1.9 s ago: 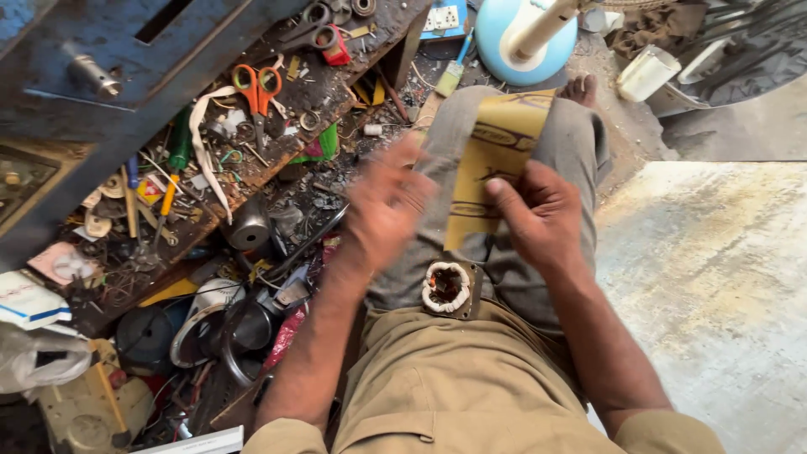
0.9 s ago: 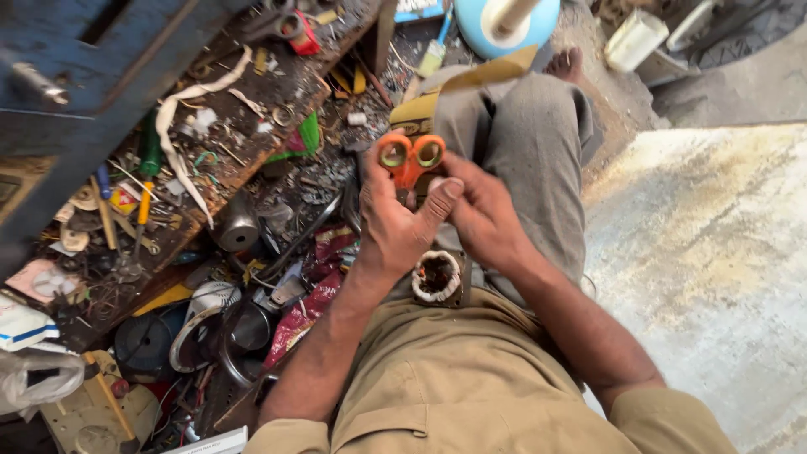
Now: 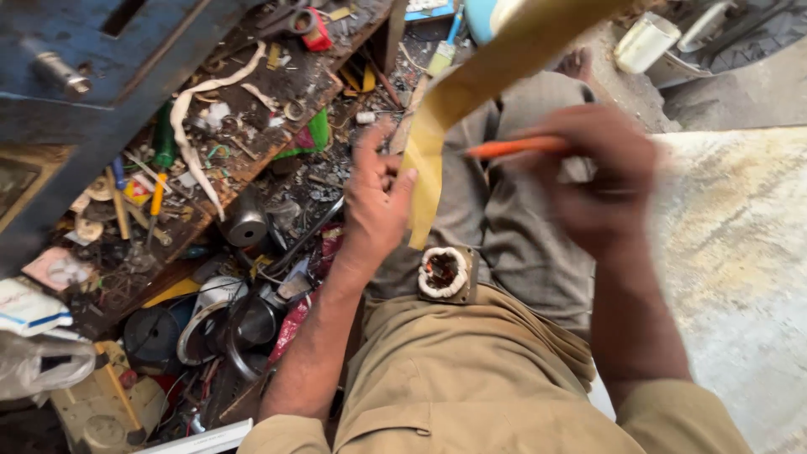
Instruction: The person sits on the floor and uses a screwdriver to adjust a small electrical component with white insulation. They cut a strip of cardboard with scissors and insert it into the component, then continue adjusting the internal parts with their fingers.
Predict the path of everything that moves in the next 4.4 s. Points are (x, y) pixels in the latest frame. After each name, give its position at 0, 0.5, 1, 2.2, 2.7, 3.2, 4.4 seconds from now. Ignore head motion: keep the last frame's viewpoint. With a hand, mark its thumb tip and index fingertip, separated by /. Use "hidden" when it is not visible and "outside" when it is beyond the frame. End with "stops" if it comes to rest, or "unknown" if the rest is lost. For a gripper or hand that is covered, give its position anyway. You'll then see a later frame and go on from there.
orange-handled scissors: (517, 148) (564, 192) (503, 280) (482, 266) (481, 264) (488, 257) (480, 262)
long yellow printed cardboard strip: (460, 95) (425, 107) (421, 109) (427, 101) (421, 99) (442, 88) (390, 222)
left hand: (414, 173)/(403, 138) (435, 188)/(431, 144) (439, 194)/(422, 140) (443, 193)/(428, 141) (441, 197)/(428, 148) (455, 205)/(447, 160) (458, 232)/(452, 180)
right hand: (525, 162)/(540, 143) (563, 224)/(573, 191) (520, 315)/(491, 252) (493, 303)/(469, 241) (488, 299)/(469, 241) (497, 285)/(490, 235) (482, 291)/(469, 234)

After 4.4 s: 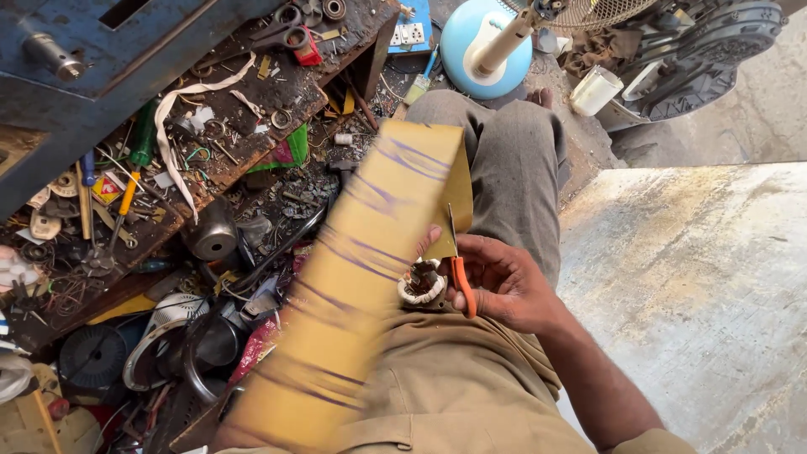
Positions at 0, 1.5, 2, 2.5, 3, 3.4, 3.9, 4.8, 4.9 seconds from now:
orange-handled scissors: (458, 265) (448, 264) (479, 256) (523, 277) (496, 291) (477, 273) (472, 272) (467, 276) (464, 277)
long yellow printed cardboard strip: (372, 227) (322, 204) (446, 128) (503, 174) (527, 150) (527, 166) (535, 170) (528, 175) (527, 176)
left hand: (437, 238)/(432, 189) (436, 233)/(424, 172) (458, 259)/(460, 208) (454, 221)/(458, 192) (450, 201)/(448, 184) (467, 212)/(465, 199) (466, 216)/(460, 201) (464, 232)/(461, 212) (465, 235)/(465, 221)
right hand: (457, 298)/(445, 245) (449, 296)/(437, 241) (480, 290)/(460, 230) (513, 306)/(512, 249) (501, 325)/(485, 268) (474, 301)/(468, 249) (466, 299)/(461, 246) (463, 299)/(460, 250) (462, 301)/(458, 252)

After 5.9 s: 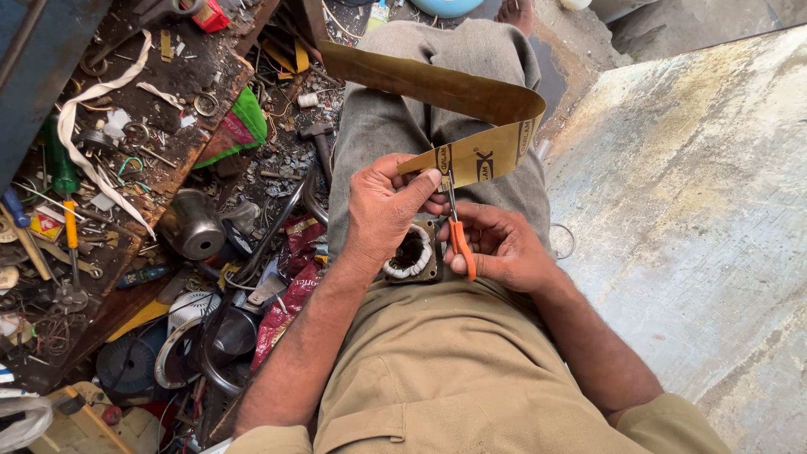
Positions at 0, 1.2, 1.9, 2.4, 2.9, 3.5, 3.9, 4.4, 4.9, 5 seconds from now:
orange-handled scissors: (458, 233) (452, 227) (451, 231) (446, 240) (470, 197) (393, 127) (386, 127) (385, 138) (389, 148) (389, 148)
long yellow printed cardboard strip: (504, 103) (491, 114) (493, 109) (490, 115) (141, 64) (105, 165) (161, 151) (148, 171) stops
left hand: (434, 174)/(435, 167) (433, 178)/(433, 175) (430, 177)/(431, 171) (423, 181)/(423, 174) (70, 142)/(59, 122) outside (25, 282)/(13, 279) (177, 48)/(175, 32) (133, 15)/(126, 7) (187, 54)/(185, 51)
right hand: (456, 265)/(442, 211) (450, 259)/(436, 207) (449, 263)/(434, 214) (444, 269)/(430, 220) (485, 219)/(462, 171) (415, 139)/(414, 128) (412, 142)/(407, 129) (411, 153)/(397, 141) (418, 187)/(416, 167) (417, 183)/(411, 160)

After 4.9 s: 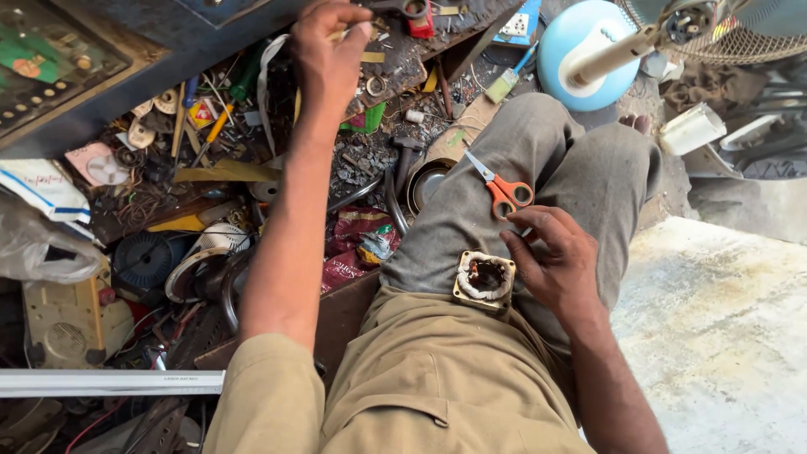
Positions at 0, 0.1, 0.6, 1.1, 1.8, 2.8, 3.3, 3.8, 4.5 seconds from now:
motor stator with white insulation: (484, 279) (484, 279) (484, 279) (484, 279) (484, 279) (484, 279) (495, 280) (491, 294) (505, 272)
small folded cardboard piece: hidden hidden (470, 232) (482, 236) (480, 247) (486, 251) hidden hidden (476, 296)
left hand: outside (398, 44)/(398, 42) (462, 243)/(470, 225) (462, 238)/(477, 222) (474, 255)/(479, 242) (483, 259)/(490, 242) unknown
right hand: (505, 234)/(513, 216) (508, 230)/(513, 209) (482, 234)/(474, 217) (481, 250)/(482, 222) (480, 260)/(490, 241) (495, 263)/(500, 254) (512, 270)/(501, 243) (499, 282)/(490, 258) (503, 263)/(520, 246)

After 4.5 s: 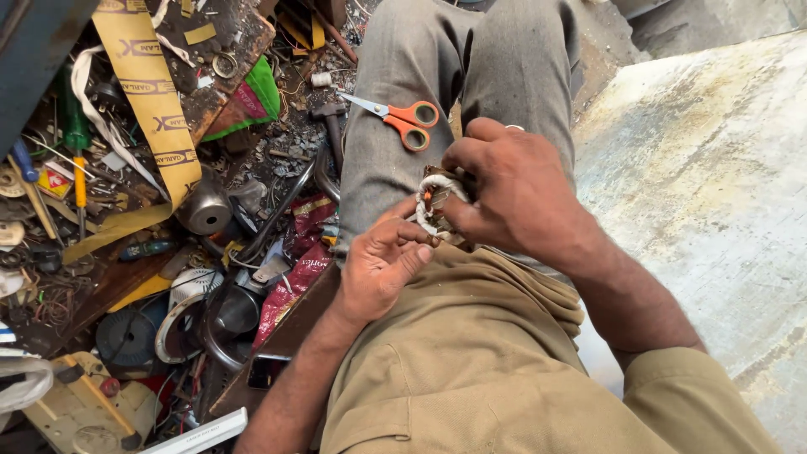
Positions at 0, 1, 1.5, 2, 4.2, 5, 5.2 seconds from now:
motor stator with white insulation: (445, 206) (468, 237) (472, 283) (488, 283) (479, 292) (478, 304) (472, 303)
small folded cardboard piece: (435, 240) (437, 246) (483, 400) hidden hidden hidden hidden
left hand: (424, 254)/(430, 243) (426, 253)/(436, 250) (452, 430)/(468, 408) (501, 419)/(529, 380) (455, 410)/(462, 430) (461, 304)/(465, 273) (451, 313)/(460, 290)
right hand: (439, 197)/(451, 172) (484, 230)/(465, 189) (469, 268)/(449, 236) (475, 270)/(450, 243) (476, 272)/(449, 246) (481, 280)/(439, 255) (476, 278)/(430, 269)

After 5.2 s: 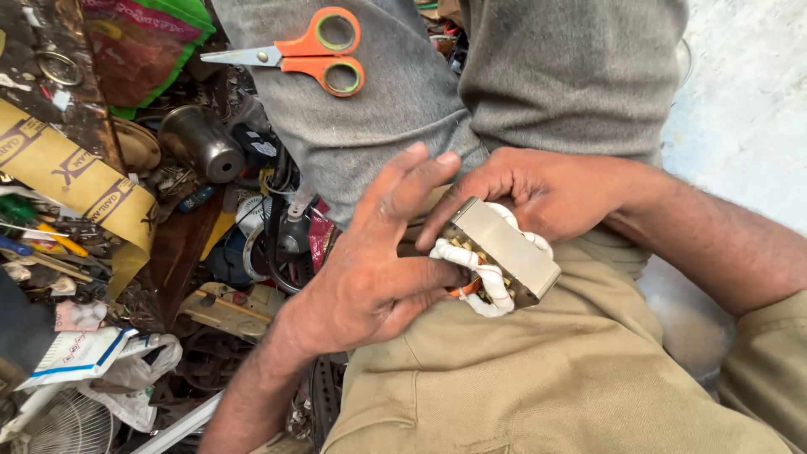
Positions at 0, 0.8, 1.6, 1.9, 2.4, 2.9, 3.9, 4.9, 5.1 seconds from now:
motor stator with white insulation: (494, 259) (505, 275) (519, 261) (500, 259) (493, 255) (492, 253) (490, 253) (490, 234) (507, 226)
small folded cardboard piece: hidden hidden hidden (435, 296) (448, 263) hidden hidden hidden hidden
left hand: (461, 299)/(467, 274) (452, 309)/(453, 298) outside (421, 325)/(415, 311) (444, 292)/(440, 274) (447, 285)/(441, 272) (450, 293)/(436, 288) (444, 255)/(439, 249) (457, 243)/(455, 232)
right hand: (489, 248)/(429, 246) (502, 261)/(448, 250) (515, 259)/(464, 237) (496, 244)/(448, 223) (506, 250)/(442, 219) (495, 249)/(443, 218) (501, 246)/(443, 215) (492, 227)/(452, 193) (500, 226)/(462, 189)

